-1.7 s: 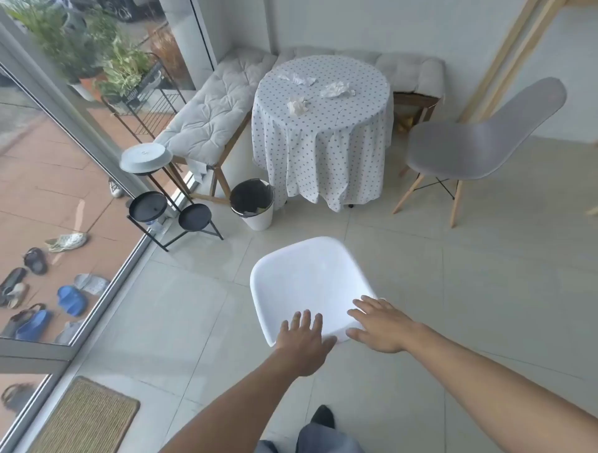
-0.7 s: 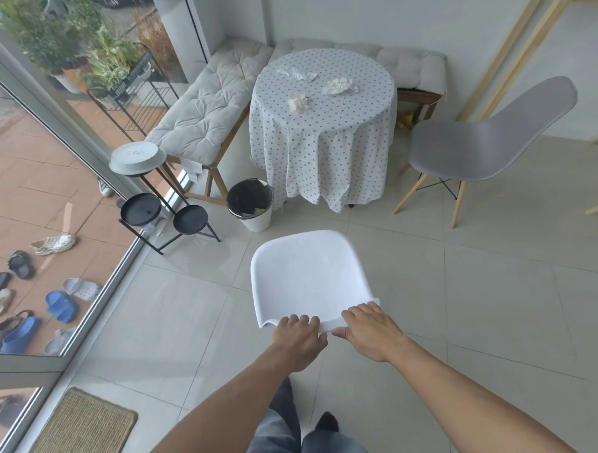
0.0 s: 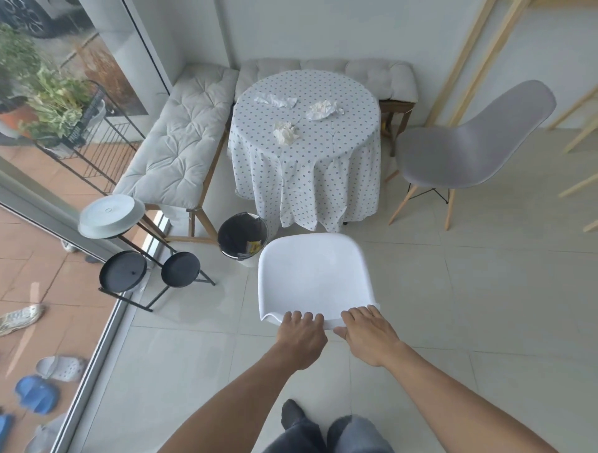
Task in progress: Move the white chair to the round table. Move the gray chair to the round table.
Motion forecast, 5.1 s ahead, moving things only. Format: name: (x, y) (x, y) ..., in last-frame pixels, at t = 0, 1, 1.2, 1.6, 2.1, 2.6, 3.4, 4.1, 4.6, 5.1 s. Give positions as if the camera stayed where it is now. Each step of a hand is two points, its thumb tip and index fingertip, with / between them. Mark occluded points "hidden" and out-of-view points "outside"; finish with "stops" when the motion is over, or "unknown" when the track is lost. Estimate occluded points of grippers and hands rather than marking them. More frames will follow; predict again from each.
white plastic chair: (315, 278) (308, 206) (308, 197) (307, 190) (320, 204) stops
left hand: (313, 333)/(309, 330) (299, 226)/(298, 223) (296, 212)/(296, 209) (302, 188)/(298, 191) (354, 146)/(355, 137) (457, 115)/(454, 103) (495, 70)/(484, 62) (507, 76)/(487, 73) (532, 97)/(508, 97) (551, 96)/(532, 104)
right hand: (339, 325)/(350, 323) (320, 220)/(330, 224) (318, 205)/(328, 210) (315, 190)/(327, 192) (379, 155)/(392, 154) (495, 116)/(504, 115) (529, 59)/(528, 58) (529, 59)/(514, 60) (542, 82)/(522, 84) (550, 90)/(535, 95)

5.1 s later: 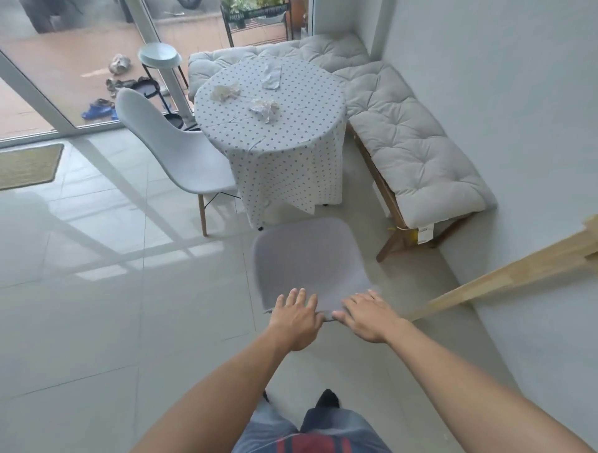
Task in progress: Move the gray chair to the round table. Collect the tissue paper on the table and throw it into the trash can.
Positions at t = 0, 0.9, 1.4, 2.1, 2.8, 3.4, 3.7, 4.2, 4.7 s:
gray plastic chair: (311, 268) (310, 236) (308, 206) (308, 188) (298, 197) stops
left hand: (319, 313)/(310, 294) (330, 266)/(316, 266) (325, 216)/(313, 220) (326, 190)/(313, 194) (278, 163)/(265, 156) (215, 125)/(204, 116) (208, 103)/(200, 96) (225, 83)/(221, 75) (232, 88)/(233, 79)
right hand: (336, 312)/(348, 309) (336, 265)/(345, 261) (331, 215)/(341, 215) (336, 186)/(347, 188) (303, 161)/(309, 153) (243, 116)/(255, 107) (241, 96)/(251, 87) (250, 91)/(260, 85) (264, 110)/(257, 105)

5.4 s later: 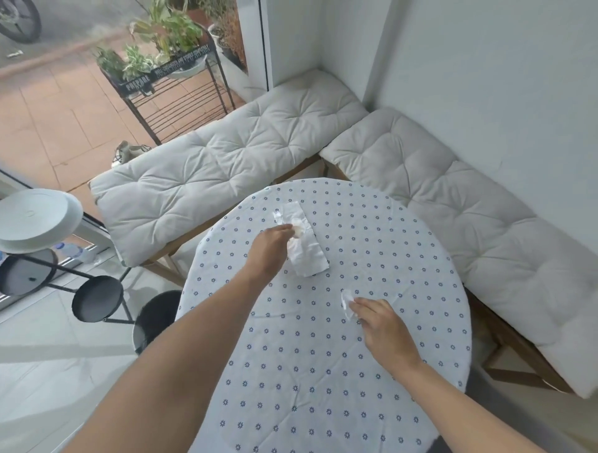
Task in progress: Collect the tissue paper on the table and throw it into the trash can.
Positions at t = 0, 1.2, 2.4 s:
crumpled cream tissue: (290, 234) (291, 270) (89, 323)
crumpled white tissue: (350, 304) (326, 305) (124, 318)
flat white tissue: (303, 243) (287, 258) (101, 310)
left hand: (274, 243)/(291, 237) (279, 290)/(290, 269) (81, 343)/(89, 315)
right hand: (366, 323)/(353, 306) (340, 326)/(327, 309) (134, 332)/(117, 324)

